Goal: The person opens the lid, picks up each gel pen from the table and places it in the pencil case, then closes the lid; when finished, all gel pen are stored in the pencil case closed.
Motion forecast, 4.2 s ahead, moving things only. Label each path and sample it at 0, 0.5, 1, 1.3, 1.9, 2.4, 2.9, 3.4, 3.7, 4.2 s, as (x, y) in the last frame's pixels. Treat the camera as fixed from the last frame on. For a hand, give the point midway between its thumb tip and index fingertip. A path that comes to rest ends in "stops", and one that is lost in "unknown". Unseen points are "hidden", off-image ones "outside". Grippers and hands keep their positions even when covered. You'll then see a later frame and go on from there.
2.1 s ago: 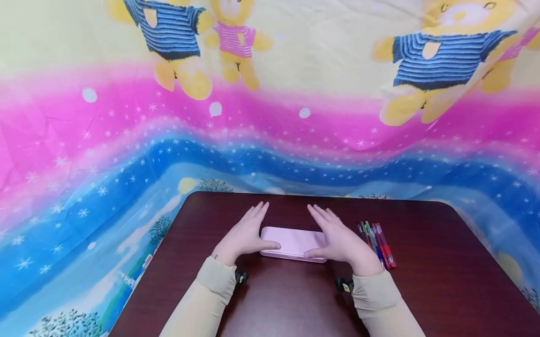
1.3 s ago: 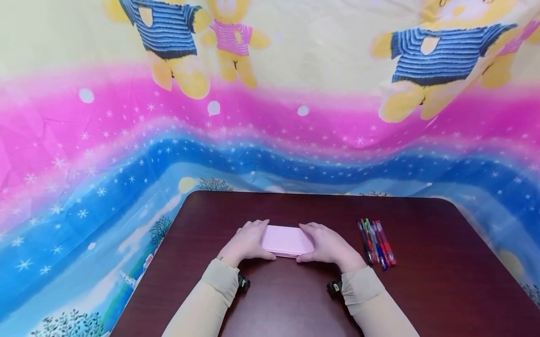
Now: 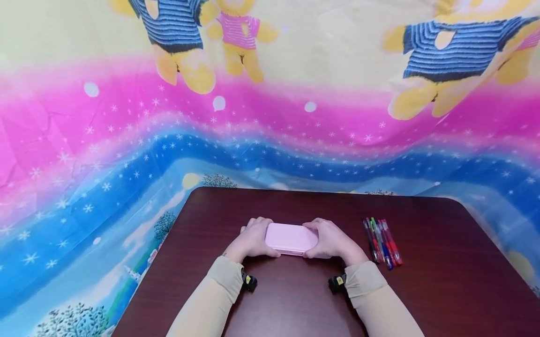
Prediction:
pink pencil case: (293, 239) (298, 239) (302, 232) stops
right hand: (306, 240) (313, 229) (330, 210) (330, 206) (328, 205) (334, 203) (390, 232) (401, 244) stops

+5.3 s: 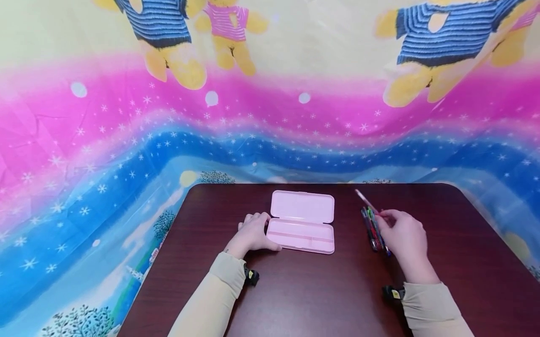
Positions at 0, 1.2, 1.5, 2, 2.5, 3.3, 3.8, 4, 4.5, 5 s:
red gel pen: (373, 209) (300, 228) stops
red gel pen: (387, 228) (387, 228) (387, 228) (387, 228) (388, 226) (389, 227) (338, 211) (314, 218) (300, 230) (302, 228)
right hand: (381, 216) (308, 232) (317, 225) (392, 223) (396, 235) (397, 232) (349, 218) (325, 221) (306, 231) (308, 232)

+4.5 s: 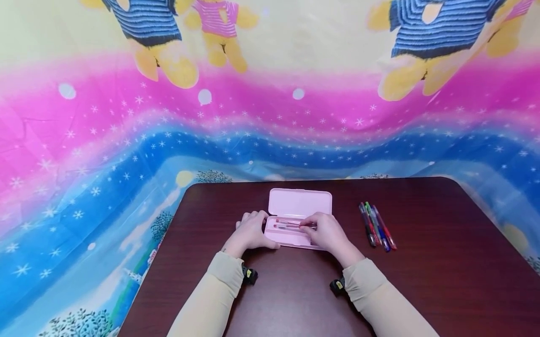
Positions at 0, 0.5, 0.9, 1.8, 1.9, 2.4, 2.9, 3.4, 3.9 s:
red gel pen: (385, 227) (385, 227) (385, 227) (381, 222) (381, 222) (382, 222) (383, 222) (372, 211) (317, 214)
right hand: (303, 229) (306, 229) (323, 217) (393, 228) (392, 229) (393, 230) (394, 231) (376, 218) (327, 220)

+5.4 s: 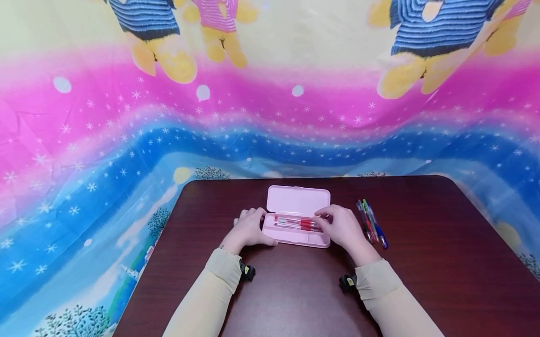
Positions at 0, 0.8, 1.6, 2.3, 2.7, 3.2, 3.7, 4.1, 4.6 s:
blue gel pen: (378, 228) (376, 223) (375, 223) (369, 209) (321, 212) (299, 221) (298, 221) stops
right hand: (318, 217) (383, 228) (381, 230) (372, 216) (330, 216) (305, 223) (304, 226) (308, 224) (367, 207)

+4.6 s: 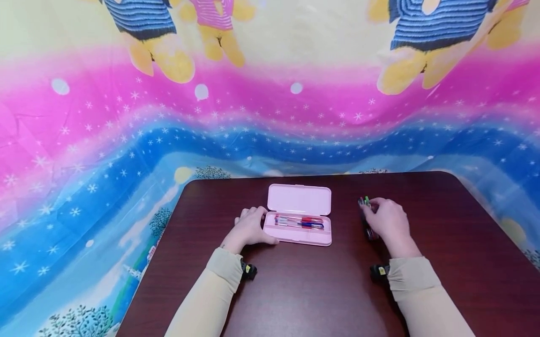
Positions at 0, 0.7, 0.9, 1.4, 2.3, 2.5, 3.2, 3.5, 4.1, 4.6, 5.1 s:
green gel pen: (369, 204) (370, 209) (370, 209) (370, 206) (296, 214) (292, 216) (292, 219) (296, 219) stops
right hand: (369, 204) (372, 206) (371, 206) (370, 203) (292, 215) (288, 218) (290, 220) (305, 209) (378, 215) (379, 223) (380, 224)

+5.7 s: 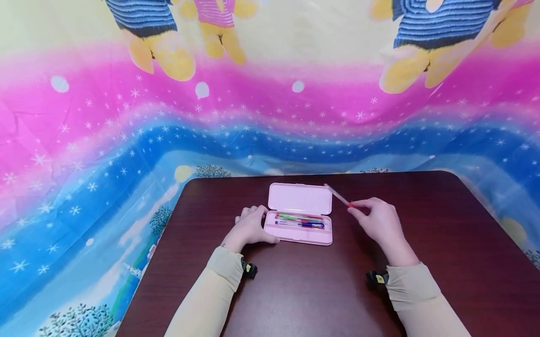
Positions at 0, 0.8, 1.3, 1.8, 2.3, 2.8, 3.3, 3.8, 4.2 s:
red gel pen: (345, 201) (297, 218) (298, 218) (302, 217) (302, 217) (302, 217) (302, 217) (302, 217) hidden
black gel pen: (366, 220) (366, 220) (366, 220) (365, 218) (364, 216) (363, 218) (361, 212) (316, 207) (300, 213)
right hand: (353, 208) (306, 222) (307, 222) (332, 205) (372, 221) (371, 225) (369, 218) (329, 212) (307, 217)

